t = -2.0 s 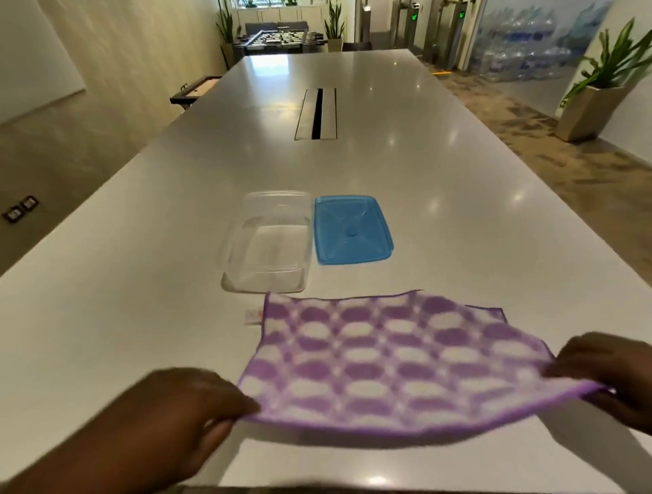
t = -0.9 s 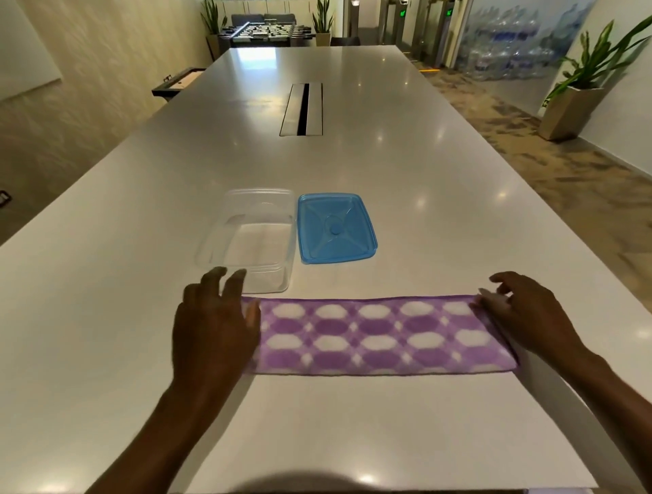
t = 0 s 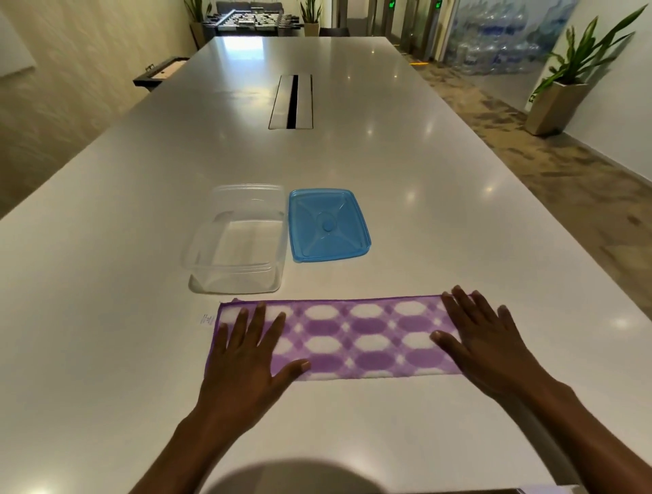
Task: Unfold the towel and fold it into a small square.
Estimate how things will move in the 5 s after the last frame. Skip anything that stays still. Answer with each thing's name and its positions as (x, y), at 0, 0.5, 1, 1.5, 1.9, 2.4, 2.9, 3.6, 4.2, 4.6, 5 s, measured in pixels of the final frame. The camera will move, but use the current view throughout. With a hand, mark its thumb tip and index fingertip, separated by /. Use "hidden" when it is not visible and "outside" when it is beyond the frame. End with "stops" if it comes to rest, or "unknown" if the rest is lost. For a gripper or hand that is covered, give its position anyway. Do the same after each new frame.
purple and white patterned towel: (348, 339) (364, 338) (384, 340) (320, 348) (295, 352) (305, 348) (305, 348) (303, 346) (269, 343) (270, 343) (282, 348)
left hand: (305, 360)/(283, 306) (272, 333)/(277, 312) (306, 355)/(273, 307) (246, 338)/(237, 301) (217, 326)/(209, 299) (322, 330)/(305, 288) (295, 343)/(276, 300) (310, 362)/(288, 308) (239, 329)/(240, 303) (268, 339)/(269, 310) (281, 342)/(247, 312)
right hand: (437, 332)/(445, 292) (473, 343)/(508, 373) (494, 316)/(508, 303) (253, 323)/(258, 292) (233, 362)/(253, 312) (269, 358)/(277, 309) (331, 325)/(351, 290) (340, 325)/(356, 329) (226, 434)/(245, 338) (282, 341)/(280, 342) (286, 347)/(294, 341)

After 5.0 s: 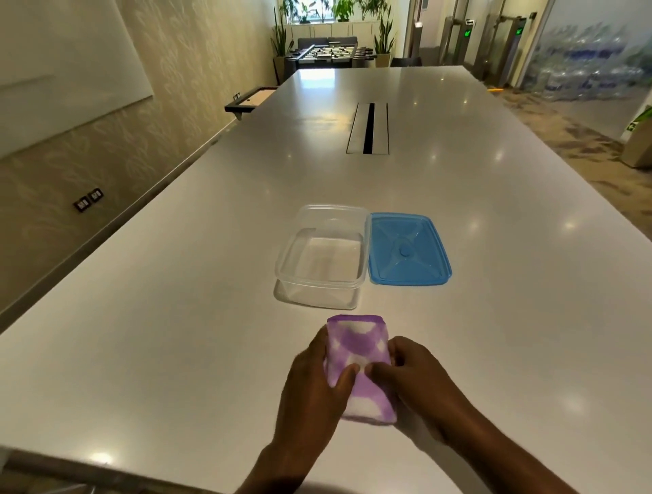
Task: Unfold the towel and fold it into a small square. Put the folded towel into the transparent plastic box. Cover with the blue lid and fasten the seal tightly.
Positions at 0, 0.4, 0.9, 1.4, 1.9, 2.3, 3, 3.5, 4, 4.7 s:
purple and white patterned towel: (360, 367) (341, 274) (333, 246) (332, 272) (337, 259) (324, 256) stops
blue plastic lid: (407, 250) (407, 250) (407, 250) (407, 250) (407, 250) (407, 249) (414, 275) (423, 268) (395, 224) (325, 236)
left hand: (361, 360)/(328, 326) (344, 279)/(297, 218) (325, 246)/(316, 212) (322, 246)/(320, 239) (316, 235)/(318, 236) (413, 278)/(414, 261) (422, 325)/(411, 329) (411, 314)/(417, 303) (406, 262)/(360, 224) (274, 250)/(273, 243)
right hand: (366, 366)/(372, 362) (361, 270)/(365, 270) (341, 251)/(352, 225) (331, 250)/(340, 241) (353, 220)/(360, 228) (418, 288)/(421, 285) (428, 321)/(424, 321) (475, 316)/(472, 300) (417, 268)/(401, 276) (360, 259)/(355, 264)

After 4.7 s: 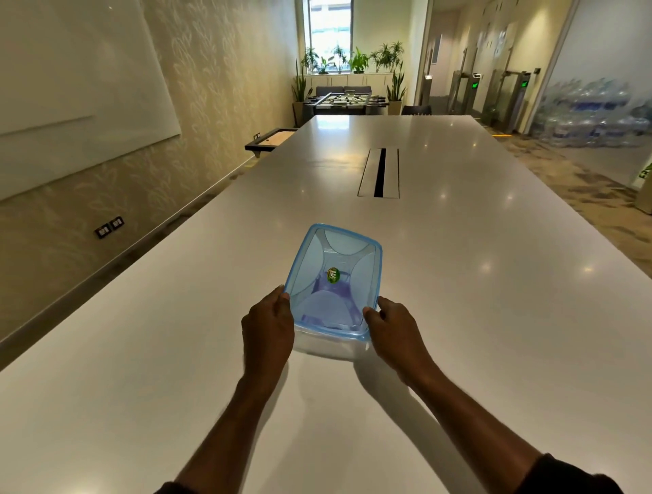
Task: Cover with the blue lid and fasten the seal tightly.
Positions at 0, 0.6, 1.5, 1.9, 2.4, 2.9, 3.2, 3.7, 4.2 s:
blue plastic lid: (334, 281) (335, 286) (321, 288) (328, 288) (332, 288) stops
left hand: (282, 295)/(281, 287) (285, 296)/(282, 293) (291, 264)/(289, 283) (306, 267)/(306, 278) (293, 276)/(302, 283) (309, 269)/(309, 281) (311, 269)/(306, 285) (317, 243)/(312, 264) (317, 242)/(312, 258)
right hand: (369, 308)/(363, 312) (367, 307)/(376, 296) (366, 289)/(386, 283) (360, 284)/(377, 279) (354, 289)/(359, 284) (372, 283)/(367, 300) (374, 285)/(363, 302) (372, 284)/(359, 290) (374, 286)/(360, 293)

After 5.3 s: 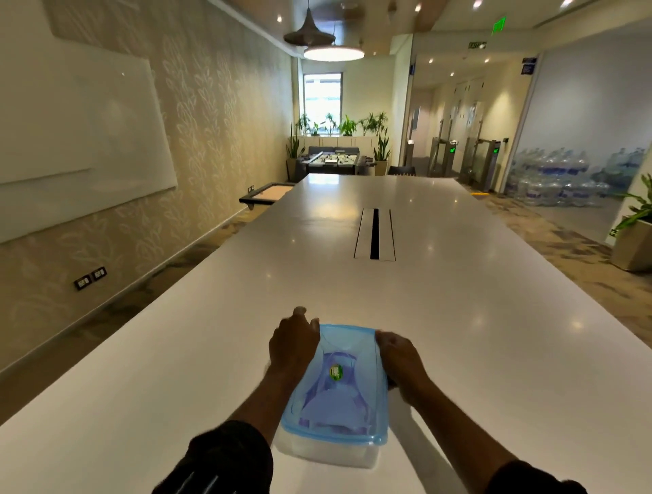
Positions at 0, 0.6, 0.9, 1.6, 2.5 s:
left hand: (316, 319)/(304, 311) (310, 321)/(311, 326) (310, 349)/(306, 335) (298, 361)/(306, 346) (307, 353)/(307, 338)
right hand: (377, 331)/(370, 351) (379, 333)/(371, 352) (378, 350)/(388, 343) (385, 363)/(374, 350) (384, 360)/(378, 343)

